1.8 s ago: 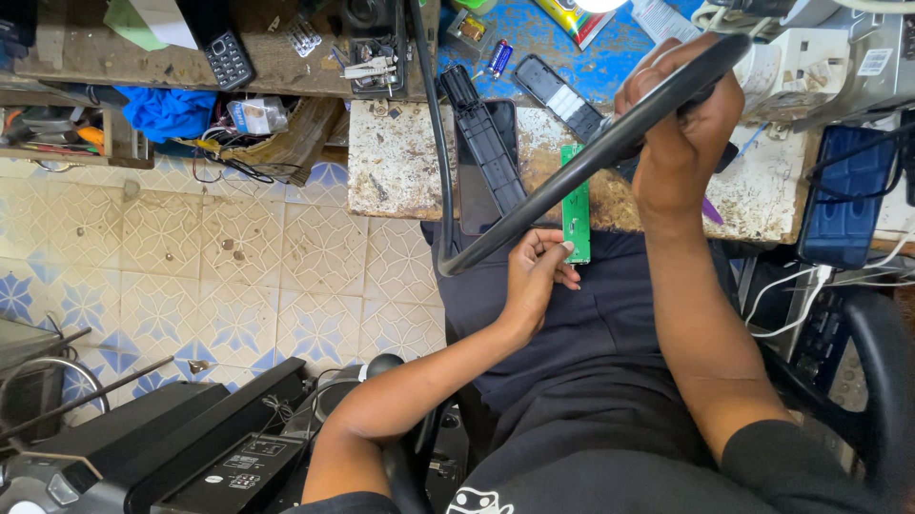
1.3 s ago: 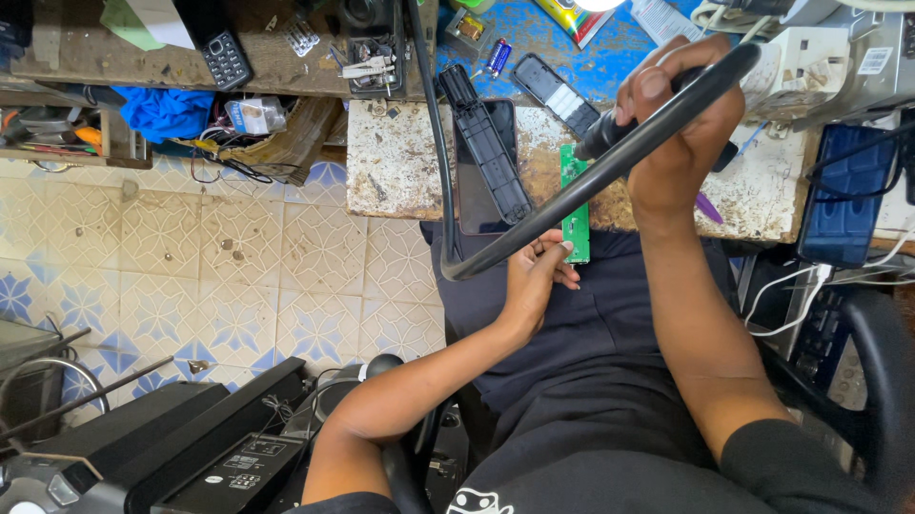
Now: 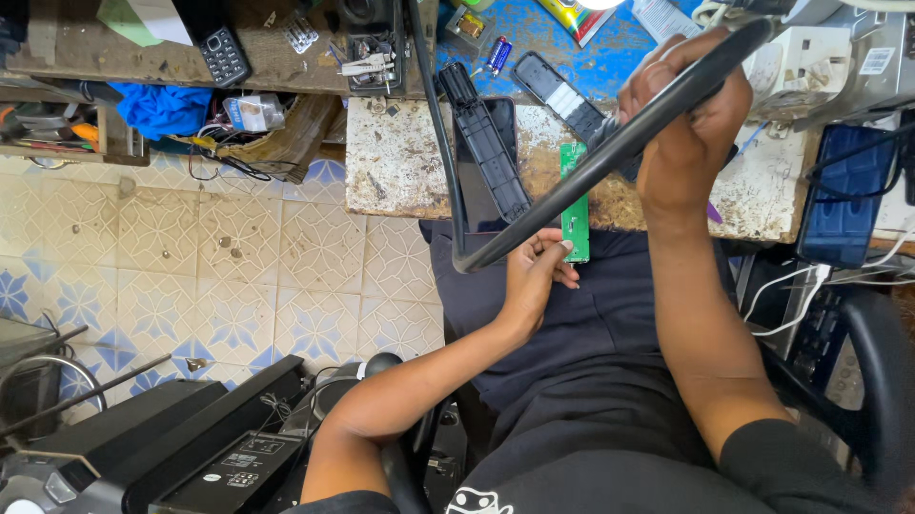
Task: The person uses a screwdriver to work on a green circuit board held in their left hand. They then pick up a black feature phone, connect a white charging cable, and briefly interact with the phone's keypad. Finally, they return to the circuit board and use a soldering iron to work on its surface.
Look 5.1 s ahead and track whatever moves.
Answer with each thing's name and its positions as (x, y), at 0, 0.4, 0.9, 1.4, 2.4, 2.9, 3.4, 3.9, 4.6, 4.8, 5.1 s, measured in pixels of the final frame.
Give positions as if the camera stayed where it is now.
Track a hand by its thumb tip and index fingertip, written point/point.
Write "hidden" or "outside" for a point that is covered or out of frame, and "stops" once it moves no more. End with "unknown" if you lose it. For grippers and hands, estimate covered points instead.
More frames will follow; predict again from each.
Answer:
black hot air gun with hose: (658, 109) (661, 103) (655, 107) (652, 108) (655, 118) (650, 116) (639, 110) (643, 107) (655, 103) (662, 100) (648, 106)
right hand: (644, 78)/(663, 85) (660, 63)/(679, 77) (648, 71)/(662, 85) (639, 77)/(656, 86) (638, 87)/(633, 94) (626, 78)/(650, 89) (634, 73)/(648, 85) (632, 73)/(644, 87) (652, 71)/(665, 81) (661, 60)/(676, 72) (652, 67)/(663, 79)

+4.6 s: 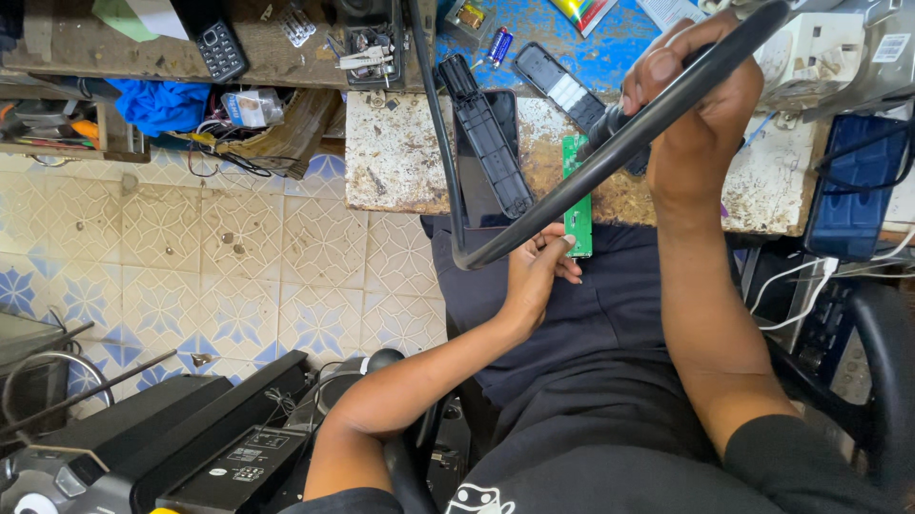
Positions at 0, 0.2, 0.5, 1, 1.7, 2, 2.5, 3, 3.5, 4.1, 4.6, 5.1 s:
black hot air gun with hose: (658, 94) (665, 91) (651, 97) (652, 94) (653, 98) (649, 98) (651, 102) (656, 105) (648, 114) (629, 128) (639, 113) (647, 105)
right hand: (654, 61)/(669, 71) (664, 49)/(679, 62) (654, 57)/(666, 70) (645, 58)/(662, 68) (642, 58)/(658, 73) (640, 61)/(653, 75) (632, 69)/(647, 75) (632, 68)/(654, 78) (632, 80)/(631, 76) (599, 90)/(609, 102) (613, 84)/(619, 93) (627, 78)/(637, 81)

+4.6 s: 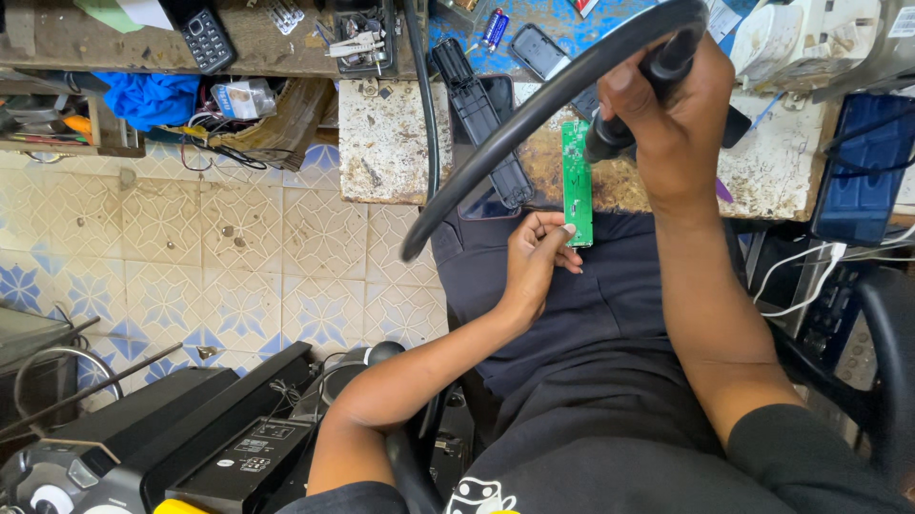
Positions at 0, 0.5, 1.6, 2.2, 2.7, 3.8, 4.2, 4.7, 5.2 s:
black hot air gun with hose: (640, 97) (649, 88) (655, 86) (663, 88) (659, 96) (659, 78) (661, 77) (665, 83) (686, 81)
right hand: (613, 66)/(619, 76) (628, 60)/(639, 63) (638, 47)/(652, 56) (639, 54)/(651, 58) (639, 62)/(638, 62) (656, 42)/(664, 45) (656, 41)/(664, 44) (646, 41)/(656, 58) (689, 37)/(700, 45)

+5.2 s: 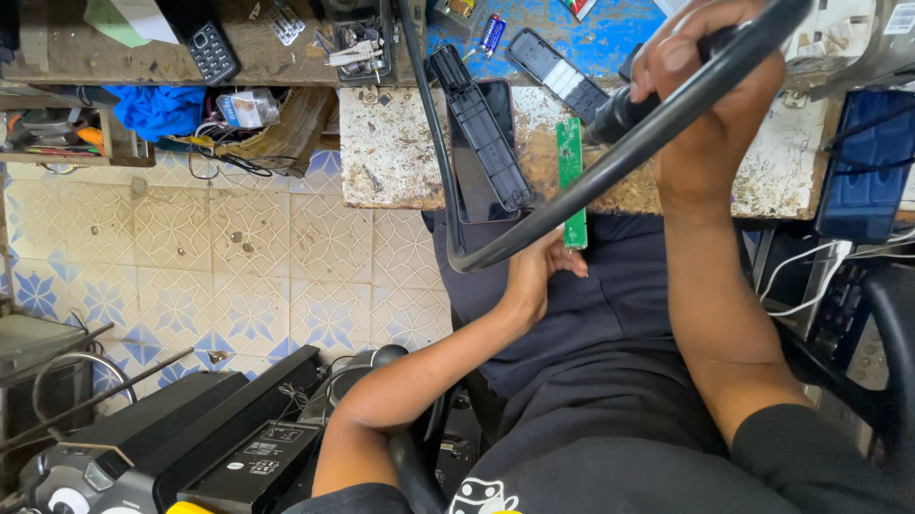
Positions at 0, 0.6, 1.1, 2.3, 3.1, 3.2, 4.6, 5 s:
green circuit board: (572, 181) (556, 186) (556, 190) (555, 189) (556, 189) (557, 190) (565, 187) (565, 187)
black hot air gun with hose: (669, 83) (671, 99) (656, 91) (623, 130) (645, 99) (643, 100) (651, 96) (641, 98)
left hand: (560, 225)/(571, 241) (571, 236)/(581, 244) (554, 226)/(586, 227) (556, 228)/(583, 227) (557, 224)/(578, 234) (556, 223)/(586, 228) (535, 218)/(552, 232) (537, 218)/(557, 227)
right hand: (669, 40)/(682, 46) (674, 49)/(687, 62) (649, 51)/(669, 60) (584, 101)/(592, 112) (629, 70)/(647, 76) (625, 75)/(644, 76) (631, 66)/(654, 70) (617, 65)/(635, 71)

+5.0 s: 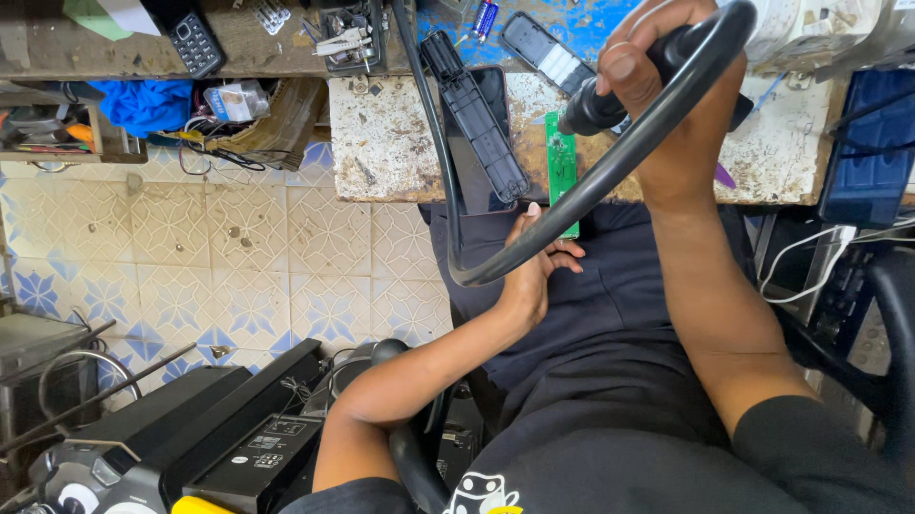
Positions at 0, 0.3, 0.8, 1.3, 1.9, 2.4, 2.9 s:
right hand: (612, 44)/(631, 51) (616, 43)/(637, 47) (637, 38)/(650, 44) (608, 45)/(628, 51) (607, 49)/(620, 60) (628, 36)/(641, 42) (623, 46)/(642, 44)

